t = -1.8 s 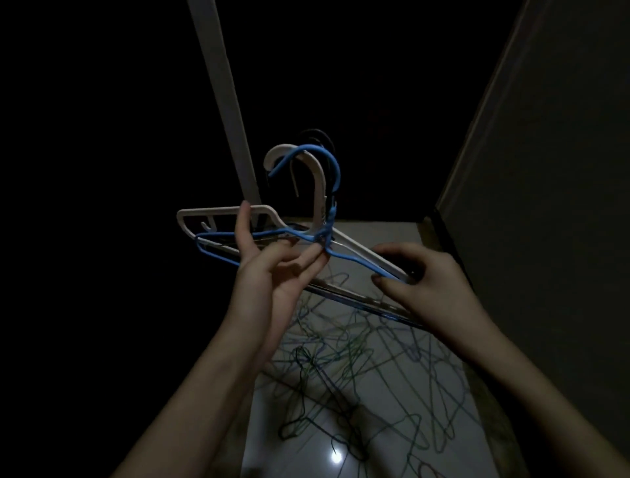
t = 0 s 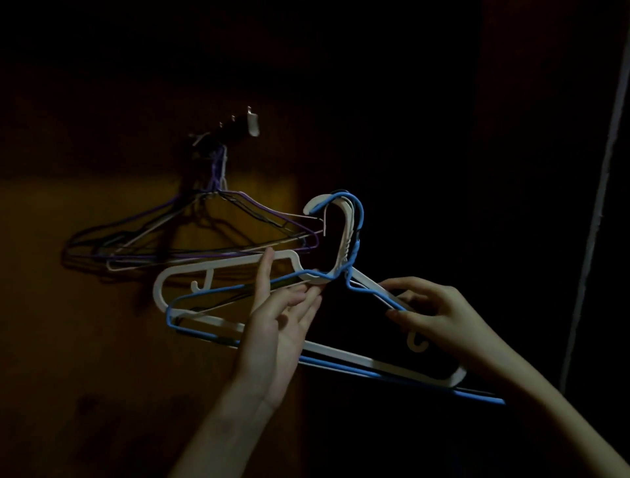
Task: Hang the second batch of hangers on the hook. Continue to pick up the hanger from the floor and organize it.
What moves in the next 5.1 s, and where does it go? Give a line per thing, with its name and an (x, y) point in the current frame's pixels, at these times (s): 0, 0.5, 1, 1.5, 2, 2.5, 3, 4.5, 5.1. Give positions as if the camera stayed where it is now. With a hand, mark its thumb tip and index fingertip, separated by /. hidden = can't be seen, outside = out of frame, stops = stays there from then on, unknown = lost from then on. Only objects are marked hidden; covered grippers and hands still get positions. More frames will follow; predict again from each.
bunch of white and blue hangers: hidden (272, 264) (261, 213) (229, 192) (216, 195) (220, 211) (217, 216) hidden hidden

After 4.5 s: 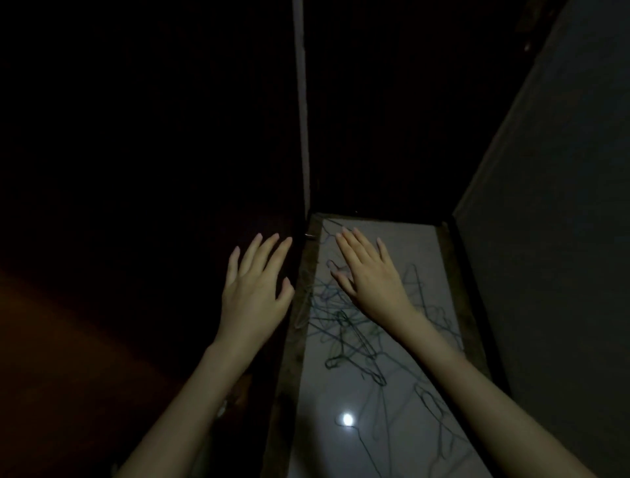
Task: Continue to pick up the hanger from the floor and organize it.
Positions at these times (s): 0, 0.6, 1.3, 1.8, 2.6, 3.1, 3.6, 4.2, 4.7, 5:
left hand: (286, 274)/(286, 235) (399, 299)/(396, 277) (357, 344)/(359, 331) (345, 355)/(348, 343) (338, 363)/(335, 348) (341, 349)/(339, 337) (345, 340)/(342, 329) (358, 341)/(351, 330) (355, 346)/(357, 342) (356, 348)/(358, 347)
right hand: (335, 270)/(341, 241) (429, 310)/(431, 294) (387, 362)/(391, 348) (367, 365)/(368, 355) (355, 364)/(354, 365) (357, 363)/(354, 363) (358, 361)/(358, 361) (358, 358)/(357, 356) (381, 359)/(380, 357) (386, 359)/(388, 352)

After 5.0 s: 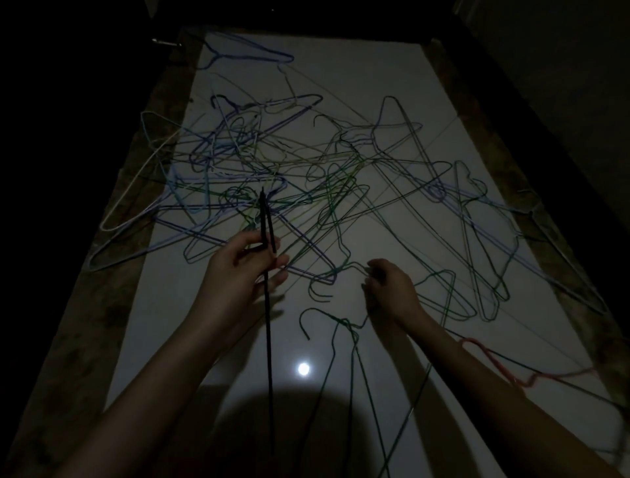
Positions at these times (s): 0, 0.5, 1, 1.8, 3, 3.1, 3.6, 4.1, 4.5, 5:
black wire hanger: (268, 296) (267, 286) (267, 282) (282, 307) (279, 339) (279, 344) (281, 350) (254, 346) (227, 342) (187, 302)
green wire hanger: (389, 253) (376, 253) (360, 277) (315, 291) (296, 337) (297, 341) (293, 347) (268, 343) (249, 341) (215, 305)
green wire hanger: (330, 394) (330, 394) (330, 394) (330, 394) (330, 394) (330, 394) (328, 400) (312, 369) (312, 369) (315, 342)
green wire hanger: (400, 350) (400, 350) (400, 350) (400, 350) (402, 357) (400, 354) (395, 318) (381, 289) (387, 281) (387, 281)
left hand: (276, 246)/(280, 241) (271, 243)/(281, 238) (273, 244)/(281, 239) (289, 249)/(289, 227) (291, 271)/(295, 257) (293, 273)/(297, 259) (292, 276)/(296, 264) (266, 274)/(269, 263) (245, 276)/(251, 268) (194, 218)/(199, 204)
right hand: (368, 278)/(369, 262) (366, 266)/(360, 262) (347, 247)/(345, 247) (302, 269)/(296, 265) (357, 352)/(363, 359) (356, 351)/(364, 357) (375, 304)/(370, 306) (344, 301)/(340, 293) (285, 345)/(279, 327) (310, 311)/(295, 300)

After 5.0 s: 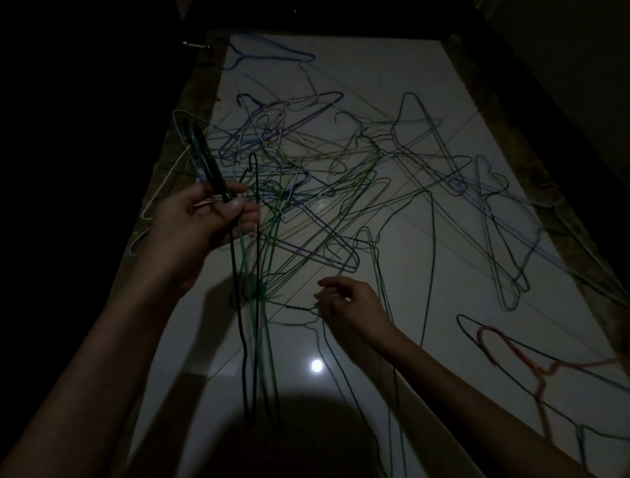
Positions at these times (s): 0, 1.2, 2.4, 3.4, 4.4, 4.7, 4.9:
black wire hanger: (239, 271) (233, 278) (293, 268) (316, 293) (310, 280) stops
green wire hanger: (256, 281) (237, 280) (296, 269) (321, 293) (316, 280) stops
green wire hanger: (340, 325) (302, 305) (387, 237) (325, 294) (319, 282) stops
green wire hanger: (406, 271) (406, 271) (406, 271) (406, 271) (395, 275) (382, 274) (371, 270)
left hand: (239, 202)/(245, 189) (259, 220)/(269, 206) (300, 214)/(307, 199) (331, 245)/(331, 232) (319, 239)/(319, 227) (321, 236)/(321, 223) (321, 232)/(323, 219)
right hand: (335, 295)/(321, 285) (322, 263)/(318, 263) (398, 204)/(383, 210) (345, 265)/(342, 271) (380, 279)/(381, 269) (374, 279)/(371, 268) (365, 269)/(363, 257)

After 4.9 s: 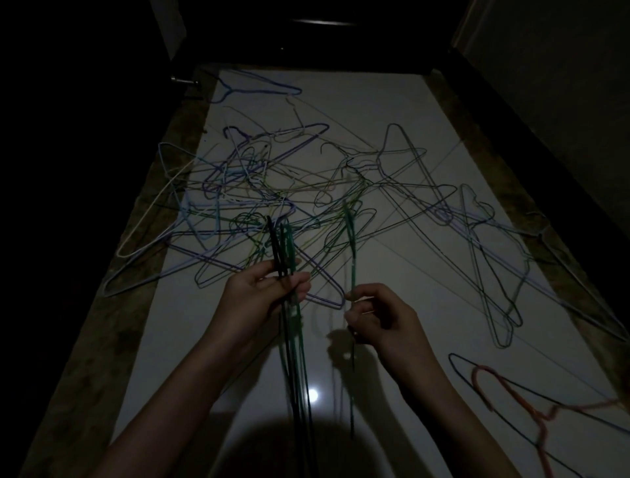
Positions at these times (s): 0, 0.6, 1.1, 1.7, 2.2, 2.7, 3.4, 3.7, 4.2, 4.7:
black wire hanger: (287, 330) (301, 334) (298, 331) (303, 335) (364, 345) (407, 365) (374, 349) (345, 339) (322, 339) (326, 328)
green wire hanger: (294, 330) (308, 334) (303, 331) (308, 335) (367, 346) (411, 366) (379, 351) (349, 339) (327, 340) (331, 329)
green wire hanger: (298, 330) (312, 334) (307, 330) (311, 335) (370, 346) (416, 368) (382, 351) (353, 340) (332, 340) (336, 330)
green wire hanger: (352, 315) (324, 334) (318, 331) (319, 336) (393, 351) (460, 380) (411, 360) (372, 347) (342, 347) (349, 335)
red hanger: (561, 434) (561, 434) (561, 434) (561, 434) (561, 434) (618, 473) (498, 379) (449, 356) (366, 350) (356, 335)
left hand: (299, 275)/(301, 261) (308, 280)/(316, 267) (302, 280)/(310, 268) (325, 285)/(323, 272) (390, 301)/(389, 289) (437, 323)/(430, 305) (394, 304)/(403, 287) (372, 290)/(382, 274) (350, 291)/(355, 265) (346, 291)/(349, 268)
right hand: (347, 314)/(343, 302) (327, 332)/(318, 321) (317, 333)/(310, 327) (329, 334)/(319, 333) (446, 379)/(442, 376) (537, 426)/(540, 413) (475, 328)/(483, 319) (459, 295)/(462, 284) (363, 282)/(359, 276) (352, 280)/(339, 268)

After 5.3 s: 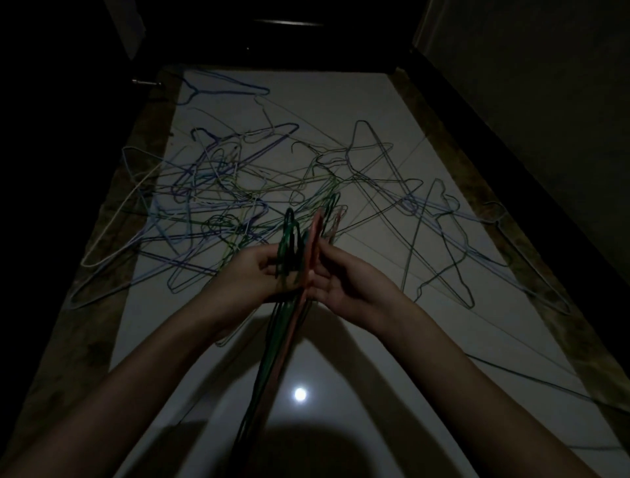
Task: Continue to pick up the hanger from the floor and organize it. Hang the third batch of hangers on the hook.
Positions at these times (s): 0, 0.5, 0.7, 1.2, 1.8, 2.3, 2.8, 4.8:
black wire hanger: (281, 315) (268, 301) (256, 289) outside hidden hidden hidden hidden
green wire hanger: (283, 315) (271, 301) (259, 289) outside hidden hidden hidden hidden
green wire hanger: (285, 315) (273, 301) (261, 289) outside hidden hidden hidden hidden
green wire hanger: (287, 315) (274, 301) (263, 289) outside hidden hidden hidden hidden
red hanger: (296, 313) (275, 296) (261, 280) hidden hidden hidden hidden hidden
left hand: (310, 276)/(316, 259) (284, 296)/(278, 258) (272, 297)/(277, 282) outside unknown
right hand: (317, 244)/(298, 254) (294, 245)/(294, 244) (283, 234)/(275, 228) outside unknown

